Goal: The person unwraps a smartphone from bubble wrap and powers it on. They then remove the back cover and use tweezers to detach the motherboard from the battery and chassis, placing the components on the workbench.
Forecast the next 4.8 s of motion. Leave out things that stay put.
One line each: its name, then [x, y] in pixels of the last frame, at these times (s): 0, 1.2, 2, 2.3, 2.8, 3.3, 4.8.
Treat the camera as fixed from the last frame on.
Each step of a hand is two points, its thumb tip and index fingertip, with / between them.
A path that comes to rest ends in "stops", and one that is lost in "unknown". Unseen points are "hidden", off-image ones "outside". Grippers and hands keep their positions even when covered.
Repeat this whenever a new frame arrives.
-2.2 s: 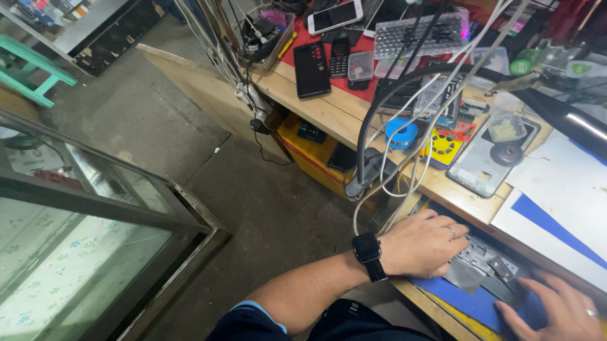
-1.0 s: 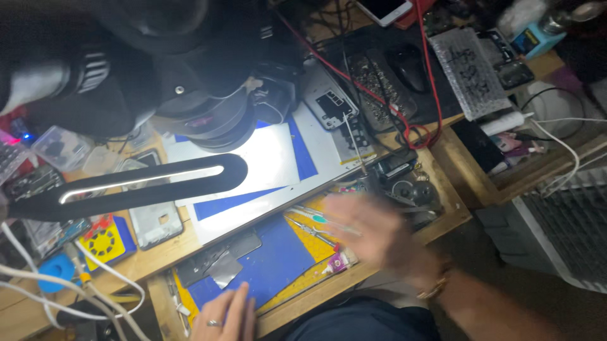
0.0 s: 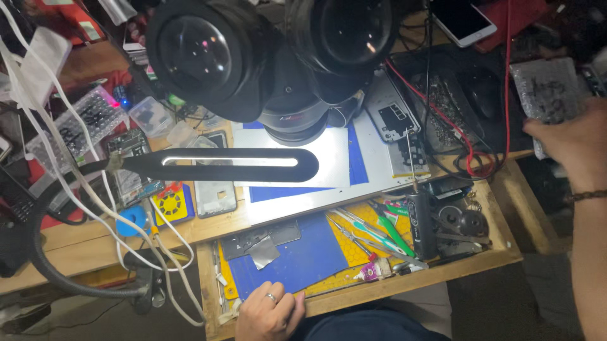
bubble wrap pouch with black writing: [547, 97] [312, 258] [313, 260] [316, 251] [362, 233] [544, 172] hidden
purple smartphone: [547, 97] [312, 258] [312, 259] [308, 253] [286, 251] [285, 248] [296, 251]
green rubber band: hidden hidden hidden hidden [308, 246] [295, 246] [318, 245]
left hand: [300, 293]/[285, 309] [289, 260]/[301, 249] [299, 274]/[307, 260] [291, 265]/[300, 254] [257, 259]/[271, 245] [243, 263]/[256, 253] [266, 256]/[279, 243]
right hand: [526, 124]/[564, 107] [349, 274]/[341, 228] [351, 278]/[331, 229] [362, 255]/[363, 202] [415, 218]/[412, 206] [593, 211]/[592, 208] [378, 266]/[380, 262]

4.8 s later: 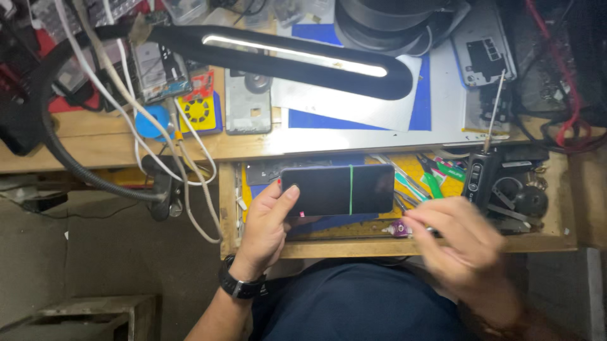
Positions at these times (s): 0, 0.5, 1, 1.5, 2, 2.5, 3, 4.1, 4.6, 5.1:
purple smartphone: [338, 190] [329, 194] [323, 203] [300, 197] [316, 195] [326, 198] [338, 200] [328, 205] stops
green rubber band: [351, 189] [348, 181] [345, 195] [401, 177] hidden hidden hidden [376, 204] stops
left hand: [293, 189]/[308, 179] [304, 220]/[310, 211] [291, 220]/[298, 214] [258, 216]/[267, 200] [276, 203]/[288, 191] [284, 197]/[300, 190] [278, 187]/[303, 168] [322, 215]/[312, 174] [324, 209]/[325, 186] [323, 209]/[324, 183]
right hand: [416, 225]/[421, 221] [348, 196]/[354, 196] [363, 194]/[369, 188] [402, 176]/[404, 171] [385, 196]/[386, 185] [364, 224]/[372, 179] [362, 231]/[341, 201] [351, 243]/[345, 209] [354, 240]/[341, 210] [356, 237]/[341, 202]

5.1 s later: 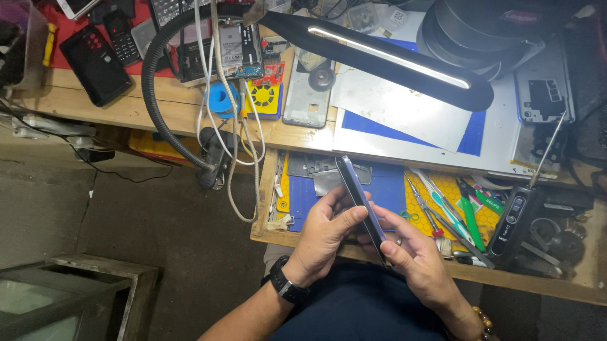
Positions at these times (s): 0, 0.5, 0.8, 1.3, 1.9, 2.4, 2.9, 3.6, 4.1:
purple smartphone: [363, 207] [364, 206] [366, 204] [367, 204] [372, 200] [375, 203] [375, 203] [375, 203] [365, 201]
left hand: [360, 210]/[362, 187] [365, 212]/[358, 184] [364, 212]/[359, 181] [368, 213]/[359, 181] [377, 210]/[362, 177] [374, 203]/[365, 178] [366, 204]/[362, 182] [367, 204]/[361, 182] [327, 181]/[373, 173]
right hand: [384, 244]/[372, 209] [384, 249]/[379, 208] [388, 249]/[378, 206] [387, 248]/[377, 205] [386, 250]/[379, 210] [387, 235]/[387, 208] [386, 235]/[402, 198] [389, 234]/[402, 198] [377, 238]/[390, 194]

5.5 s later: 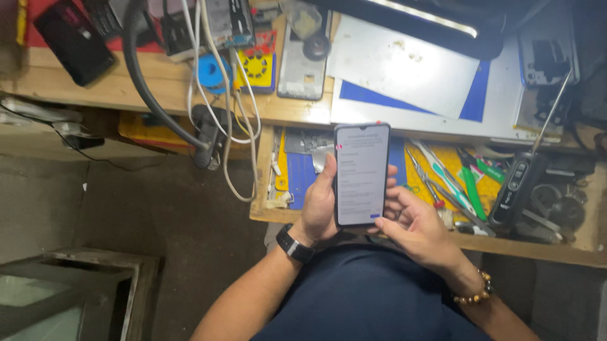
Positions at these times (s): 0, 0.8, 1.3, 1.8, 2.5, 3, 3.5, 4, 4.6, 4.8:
right hand: [377, 221]/[368, 198] [357, 256]/[346, 231] [369, 254]/[345, 229] [370, 250]/[348, 228] [369, 252]/[347, 230] [419, 188]/[408, 171] [402, 183]/[387, 170] stops

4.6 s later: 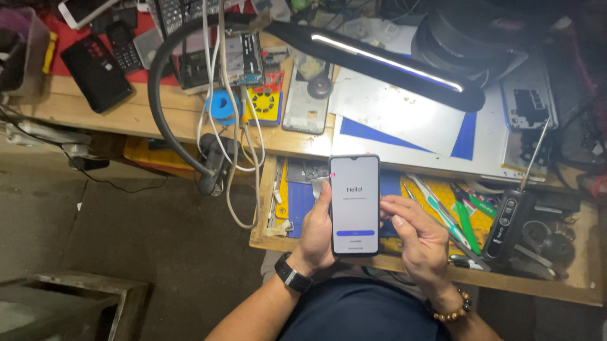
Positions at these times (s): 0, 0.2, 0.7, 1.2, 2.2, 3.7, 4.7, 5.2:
purple smartphone: [355, 205] [355, 206] [355, 206] [354, 203] [357, 205] [358, 205] [384, 215] [382, 225]
left hand: [321, 182]/[370, 188] [322, 181]/[372, 190] [322, 181]/[372, 188] [319, 181]/[369, 181] [324, 184]/[372, 184] [327, 181]/[369, 177] [393, 231]/[402, 199] [392, 235]/[408, 214]
right hand: [397, 217]/[383, 205] [396, 218]/[383, 206] [396, 217]/[382, 205] [377, 231]/[388, 194] [347, 260]/[371, 196] [351, 255]/[380, 192] [398, 207]/[399, 167] [402, 209]/[402, 183]

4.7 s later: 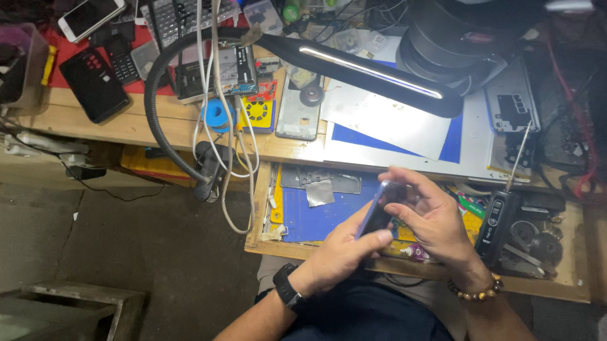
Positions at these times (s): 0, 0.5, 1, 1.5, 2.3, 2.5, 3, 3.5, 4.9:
purple smartphone: [377, 218] [374, 228] [358, 239] [371, 232] [369, 219] [368, 214] [348, 205] [337, 213] [349, 216]
left hand: [385, 233]/[393, 202] [384, 237]/[400, 216] [360, 220]/[377, 214] [365, 244]/[372, 218] [366, 229]/[368, 205] [357, 225]/[346, 187] [335, 198]/[302, 180] [334, 189]/[308, 174] [348, 195]/[315, 180]
right hand: [390, 209]/[389, 171] [394, 211]/[393, 186] [432, 192]/[383, 187] [379, 236]/[388, 221] [380, 219]/[384, 199] [385, 218]/[387, 205] [373, 222]/[377, 210] [385, 233]/[375, 217] [394, 243]/[389, 220]

